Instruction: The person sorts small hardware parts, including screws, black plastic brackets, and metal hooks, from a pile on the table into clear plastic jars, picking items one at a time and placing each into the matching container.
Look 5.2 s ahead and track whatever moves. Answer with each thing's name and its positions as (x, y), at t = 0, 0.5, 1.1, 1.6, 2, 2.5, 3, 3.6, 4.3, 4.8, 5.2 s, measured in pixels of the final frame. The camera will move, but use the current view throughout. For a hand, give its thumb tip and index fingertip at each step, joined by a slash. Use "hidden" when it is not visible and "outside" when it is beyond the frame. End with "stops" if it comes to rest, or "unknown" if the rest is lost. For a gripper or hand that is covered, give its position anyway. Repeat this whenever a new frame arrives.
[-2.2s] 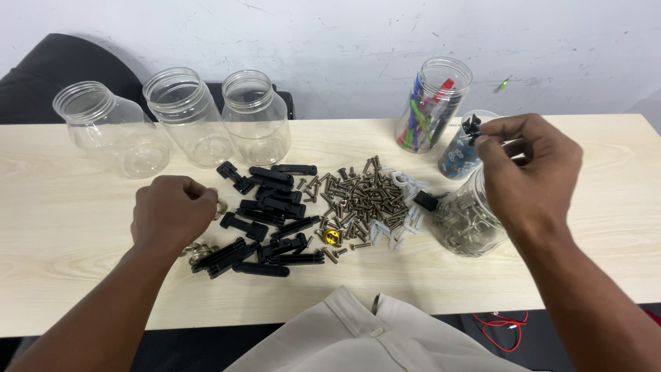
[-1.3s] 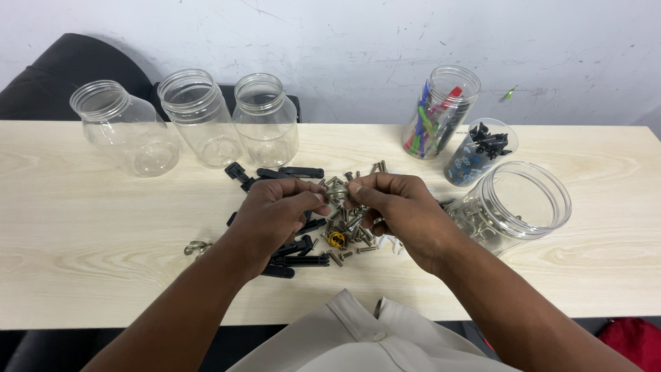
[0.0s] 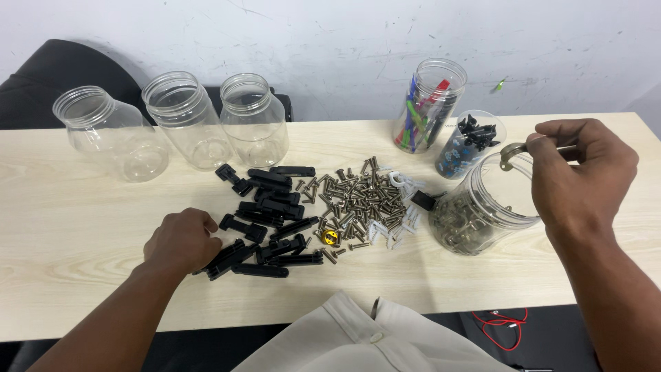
metal hook: hidden hidden (205, 252) (197, 218) (288, 190) (340, 200) (416, 149) (497, 157) hidden hidden hidden
metal hook: (190, 254) (190, 254) (190, 254) (190, 254) (190, 254) (190, 254) hidden hidden (199, 237) (271, 203) (311, 214)
left hand: (217, 246)/(212, 232) (205, 252)/(204, 236) (200, 240)/(199, 239) (203, 206)/(199, 202) (292, 205)/(285, 187) (345, 214)/(342, 197) (241, 209)/(239, 208) (207, 248)/(198, 244) (195, 226)/(195, 218) (253, 197)/(252, 206) (299, 211)/(305, 210)
right hand: (541, 140)/(543, 136) (517, 142)/(517, 136) (448, 148)/(444, 143) (421, 155)/(421, 152) (355, 196)/(352, 192) (353, 197)/(347, 202) (436, 136)/(427, 141) (524, 148)/(532, 146) (528, 151)/(535, 145) (362, 193)/(362, 190) (334, 212)/(331, 217)

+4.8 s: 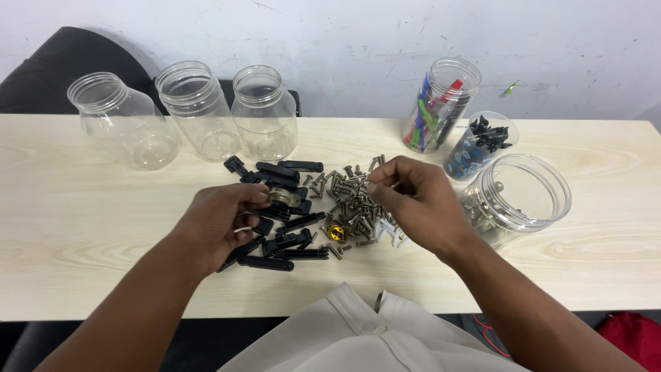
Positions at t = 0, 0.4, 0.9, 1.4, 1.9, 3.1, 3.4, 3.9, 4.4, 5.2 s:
clear jar of metal hooks: (508, 205) (508, 205) (508, 205) (508, 205) (496, 208) (392, 121) (359, 109) (350, 116) stops
metal hook: (282, 196) (323, 207) (357, 188) (511, 157) hidden hidden hidden hidden hidden hidden
left hand: (262, 191)/(261, 200) (307, 206)/(313, 205) (329, 206)/(330, 197) (316, 200)/(321, 200) (315, 202)/(318, 204) (279, 205)/(285, 205) (266, 210)/(272, 209) (261, 191)/(259, 184) (265, 122)/(243, 81) (272, 116)/(255, 102)
right hand: (371, 190)/(371, 187) (343, 208)/(339, 213) (380, 185)/(371, 185) (537, 150)/(531, 147) (516, 175)/(548, 163) (390, 93)/(438, 43) (348, 99)/(392, 51) (334, 107)/(376, 61) (339, 111)/(379, 67) (337, 148)/(355, 83)

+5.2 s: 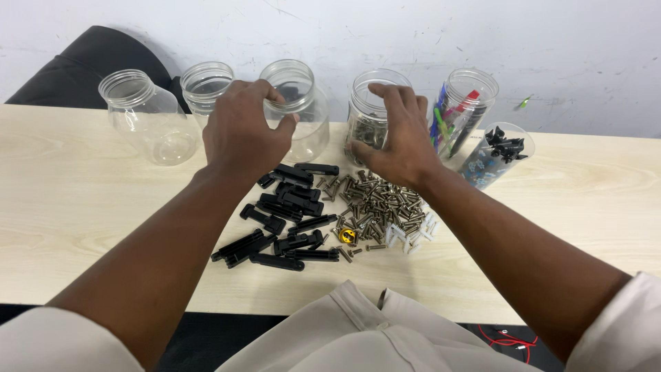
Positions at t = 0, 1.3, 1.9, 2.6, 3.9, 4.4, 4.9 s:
clear round-shouldered jar: (296, 112) (516, 214) (511, 224) (495, 223) stops
yellow smiley clip: (348, 236) (348, 236) (351, 237) (316, 195) (304, 192) stops
silver screw: hidden hidden hidden hidden (381, 218) (414, 176) (535, 165)
left hand: (293, 118)/(278, 104) (343, 235)/(341, 211) (345, 247)/(350, 226) (321, 201)/(318, 189) (385, 219)/(384, 203) (363, 225)/(363, 215) (347, 256)/(344, 254)
right hand: (354, 153)/(375, 89) (486, 235)/(540, 216) (474, 241)/(532, 217) (437, 266)/(444, 269) (388, 219)/(378, 215) (423, 185)/(419, 177) (539, 178)/(544, 177)

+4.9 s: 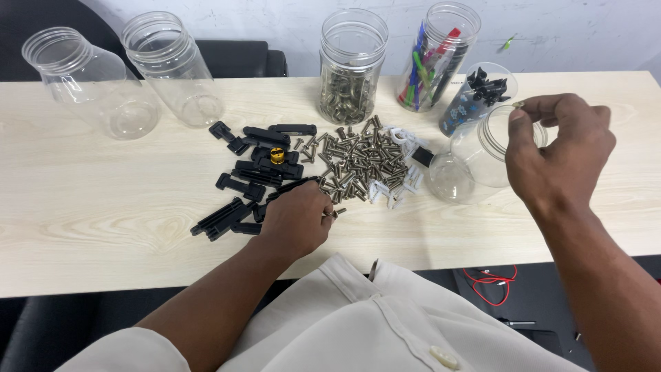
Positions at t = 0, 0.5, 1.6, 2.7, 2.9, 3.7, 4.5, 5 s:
silver screw: (517, 105) hidden (445, 196) (445, 196) (445, 196) hidden hidden hidden
silver screw: (331, 215) (330, 214) (349, 183) (476, 100) (523, 106) hidden hidden hidden
silver screw: hidden hidden hidden hidden hidden (332, 206) (305, 154) (338, 174)
left hand: (329, 219)/(327, 217) (327, 221)/(324, 216) (354, 190)/(346, 183) (342, 214)/(342, 209) (340, 214)/(340, 210) (328, 209)/(329, 204) (299, 156)/(302, 169) (331, 172)/(332, 181)
right hand: (522, 118)/(527, 117) (480, 131)/(476, 129) (358, 186)/(349, 183) (468, 110)/(484, 99) (515, 109)/(532, 107) (482, 126)/(487, 123) (370, 167)/(372, 159) (343, 183)/(334, 170)

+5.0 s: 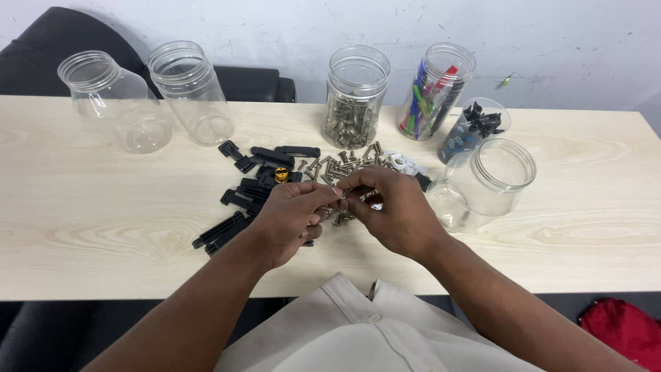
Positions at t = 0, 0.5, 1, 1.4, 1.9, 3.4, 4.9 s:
silver screw: (342, 193) (402, 149) (538, 110) (531, 142) hidden hidden hidden
silver screw: hidden hidden hidden hidden hidden (341, 223) (508, 147)
left hand: (336, 191)/(336, 200) (306, 218)/(303, 214) (301, 243)/(301, 239) (304, 228)/(297, 219) (310, 221)/(302, 220) (368, 222)/(354, 219) (336, 220)/(331, 217)
right hand: (347, 202)/(338, 189) (406, 154)/(407, 150) (533, 119)/(536, 112) (522, 145)/(531, 141) (516, 149)/(523, 147) (379, 186)/(381, 171) (508, 151)/(517, 155)

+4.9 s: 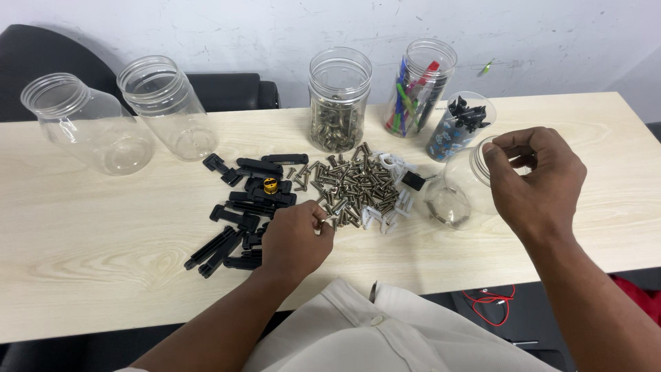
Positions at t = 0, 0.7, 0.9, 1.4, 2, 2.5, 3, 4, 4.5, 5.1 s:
silver screw: (328, 218) (332, 180) (335, 177) (352, 180) (383, 163) (442, 156) (504, 150) hidden hidden hidden
silver screw: hidden hidden hidden hidden hidden hidden hidden (304, 215) (337, 193) (357, 189)
left hand: (327, 227)/(321, 224) (332, 187)/(333, 181) (335, 182)/(336, 177) (346, 178)/(347, 174) (307, 222)/(299, 208) (297, 226)/(293, 212) (291, 225)/(291, 208) (305, 223)/(303, 205) (336, 204)/(329, 201) (328, 221)/(322, 203)
right hand: (490, 147)/(499, 150) (378, 177)/(383, 173) (370, 184)/(368, 172) (351, 192)/(352, 175) (389, 171)/(377, 160) (477, 126)/(481, 105) (508, 148)/(513, 139) (441, 159)/(437, 155) (341, 204)/(345, 187) (358, 194)/(360, 181)

